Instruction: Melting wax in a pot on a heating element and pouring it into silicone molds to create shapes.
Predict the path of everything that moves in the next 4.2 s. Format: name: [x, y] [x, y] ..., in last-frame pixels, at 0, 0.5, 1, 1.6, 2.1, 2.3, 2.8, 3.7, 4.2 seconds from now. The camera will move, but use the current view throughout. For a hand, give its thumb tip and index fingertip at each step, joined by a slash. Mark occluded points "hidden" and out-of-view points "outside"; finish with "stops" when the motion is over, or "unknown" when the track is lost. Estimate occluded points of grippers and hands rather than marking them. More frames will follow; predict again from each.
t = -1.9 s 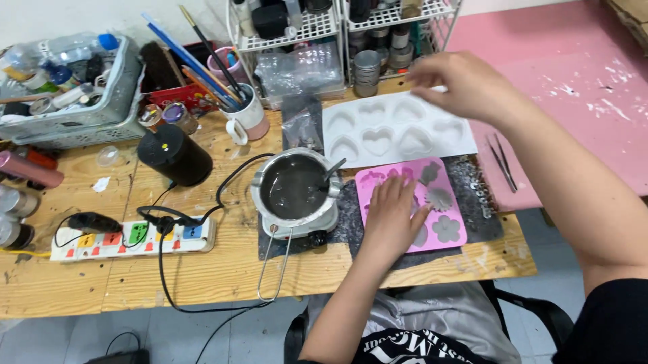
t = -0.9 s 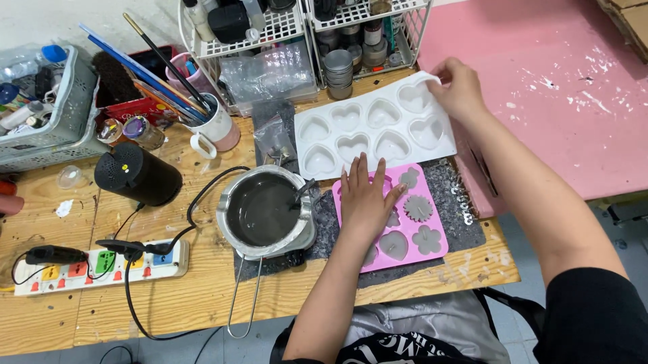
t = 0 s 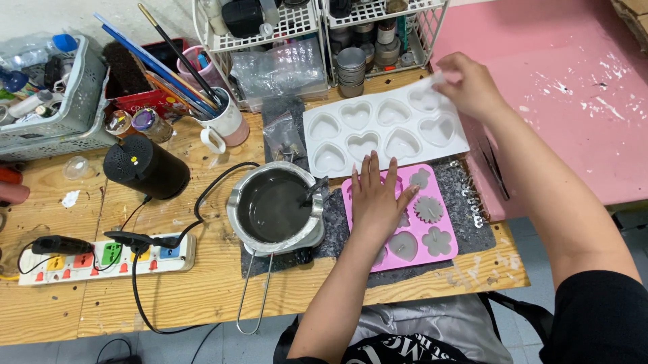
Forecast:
grey clover-shaped wax piece: hidden hidden hidden hidden [389, 208] [387, 210] [385, 204] [345, 226] [298, 210]
left hand: [416, 188]/[392, 159] [417, 190]/[392, 159] [418, 188]/[393, 158] [420, 193]/[395, 163] [390, 234]/[387, 211] [383, 264]/[376, 240] [384, 260]/[374, 236] [353, 280]/[367, 272] [266, 286]/[284, 295]
right hand: [434, 85]/[440, 64] [388, 126]/[399, 112] [389, 118]/[387, 115] [278, 190]/[268, 179] [385, 189]/[383, 180] [402, 218]/[396, 198] [390, 218]/[391, 208] [369, 241]/[364, 226] [310, 211]/[306, 208]

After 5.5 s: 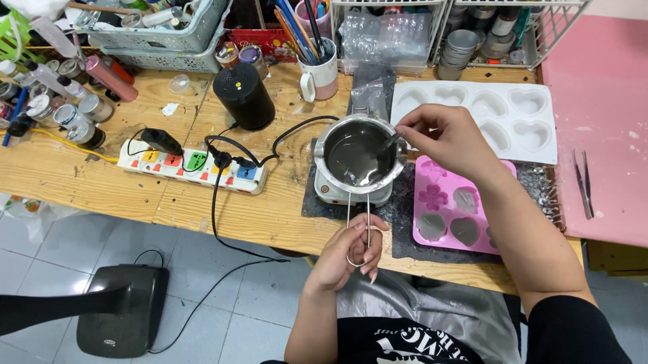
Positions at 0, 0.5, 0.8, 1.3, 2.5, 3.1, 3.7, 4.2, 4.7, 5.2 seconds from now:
metal spoon: [391, 143] [382, 138] [385, 149] [388, 155] [387, 151] [390, 152] [385, 145] [378, 156] [386, 168] [386, 144]
right hand: [401, 136]/[399, 131] [403, 151]/[396, 141] [397, 160]/[396, 153] [413, 128]/[399, 141] [415, 126]/[401, 136] [405, 152]/[402, 150] [406, 133]/[396, 135] [395, 166]/[388, 156] [399, 166]/[397, 158] [405, 154]/[402, 144]

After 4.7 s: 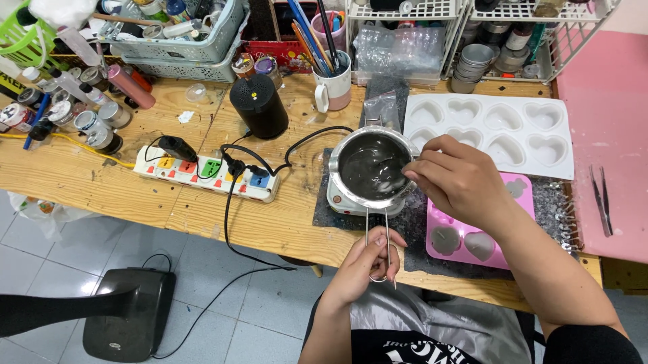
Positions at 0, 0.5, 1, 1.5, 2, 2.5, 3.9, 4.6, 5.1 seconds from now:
metal spoon: [398, 179] [398, 155] [396, 161] [413, 159] [407, 152] [396, 157] [397, 165] [394, 175] [387, 166]
left hand: [381, 233]/[402, 245] [380, 234]/[401, 244] [379, 233]/[400, 245] [379, 232]/[400, 244] [379, 233]/[400, 245] [380, 233]/[401, 245] [382, 233]/[403, 245] [383, 234]/[403, 244] [403, 236]/[420, 235]
right hand: [411, 177]/[410, 169] [418, 165]/[415, 155] [412, 163]/[404, 153] [431, 140]/[421, 149] [431, 141]/[424, 143] [413, 172]/[411, 163] [411, 165]/[408, 161] [407, 181]/[401, 169] [404, 175]/[397, 164]

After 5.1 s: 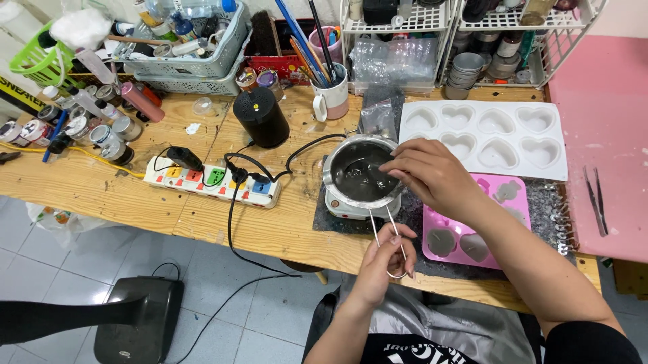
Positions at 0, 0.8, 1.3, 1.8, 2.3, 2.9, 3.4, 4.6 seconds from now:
metal spoon: [379, 170] [390, 165] [391, 162] [397, 163] [394, 151] [387, 171] [386, 167] [391, 154]
right hand: [395, 178]/[388, 168] [404, 170]/[399, 163] [408, 156]/[403, 160] [420, 141]/[407, 152] [419, 140]/[408, 142] [399, 179]/[392, 168] [404, 175]/[396, 167] [419, 148]/[411, 148]

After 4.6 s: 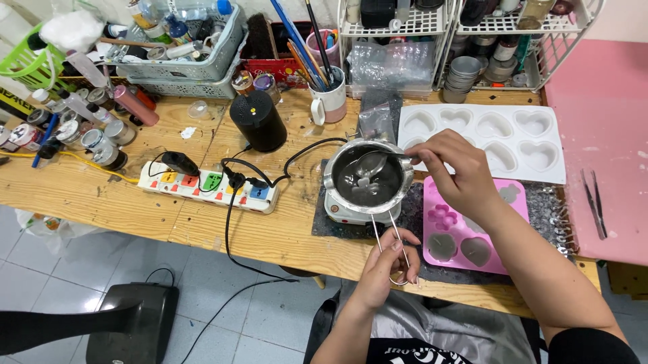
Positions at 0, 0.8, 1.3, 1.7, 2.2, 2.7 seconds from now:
metal spoon: [393, 157] [386, 173] [385, 172] [379, 154] [363, 150] [388, 161]
left hand: [397, 241]/[415, 242] [399, 241]/[416, 243] [352, 229]/[373, 254] [349, 229]/[363, 254] [349, 226]/[364, 255] [338, 230]/[364, 247]
right hand: [421, 151]/[413, 151] [409, 168]/[403, 167] [407, 174]/[388, 159] [414, 182]/[397, 167] [405, 165]/[381, 159] [405, 169]/[405, 159]

